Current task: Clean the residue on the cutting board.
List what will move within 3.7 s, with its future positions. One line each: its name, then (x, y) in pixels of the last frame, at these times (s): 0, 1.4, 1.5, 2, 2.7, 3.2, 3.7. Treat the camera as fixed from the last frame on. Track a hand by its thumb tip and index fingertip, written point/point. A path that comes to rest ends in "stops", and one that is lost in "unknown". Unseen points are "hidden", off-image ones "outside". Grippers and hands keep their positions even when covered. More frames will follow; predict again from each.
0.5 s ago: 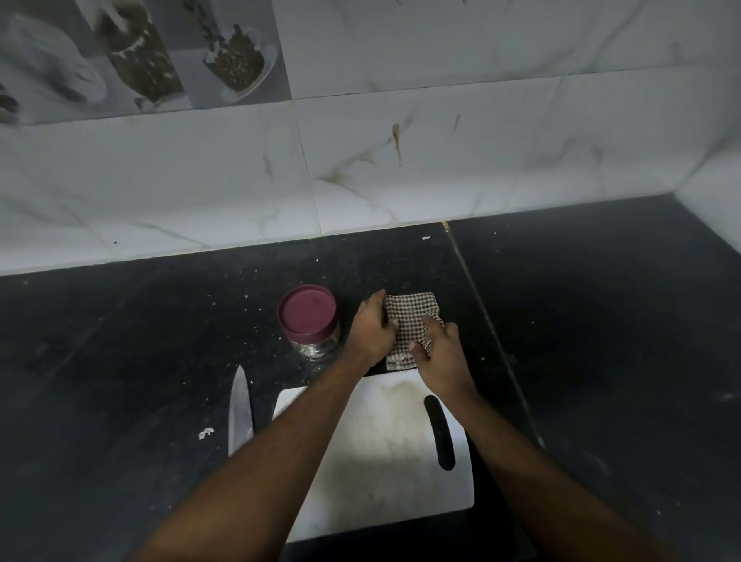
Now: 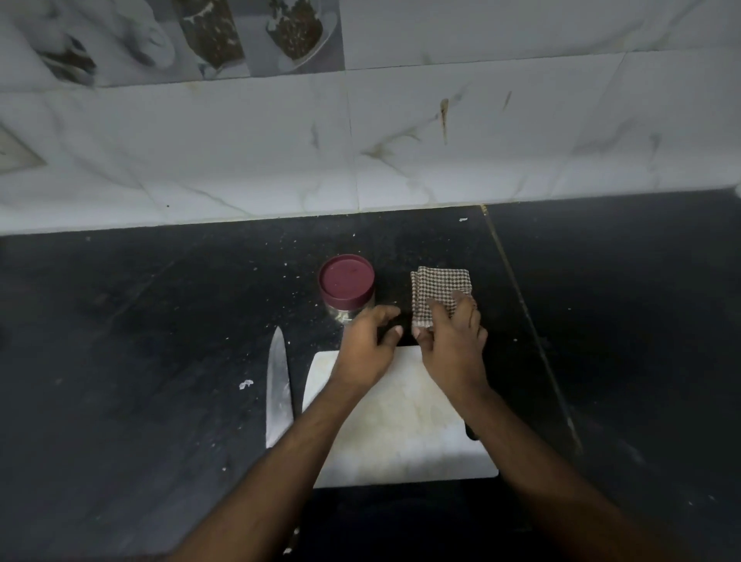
kitchen knife with black handle: (279, 415) (313, 427) (344, 424) (406, 404) (406, 405) (401, 401) (400, 403)
left hand: (396, 329)/(398, 311) (280, 377)/(255, 336) (305, 407)/(301, 360) (330, 406)/(335, 404) (347, 411)/(346, 387) (346, 415)/(340, 388) (349, 407)/(334, 372)
right hand: (419, 332)/(430, 302) (359, 430)/(352, 417) (395, 419)/(380, 402) (448, 395)/(430, 374) (438, 405)/(432, 385) (433, 402)/(426, 381) (441, 382)/(429, 354)

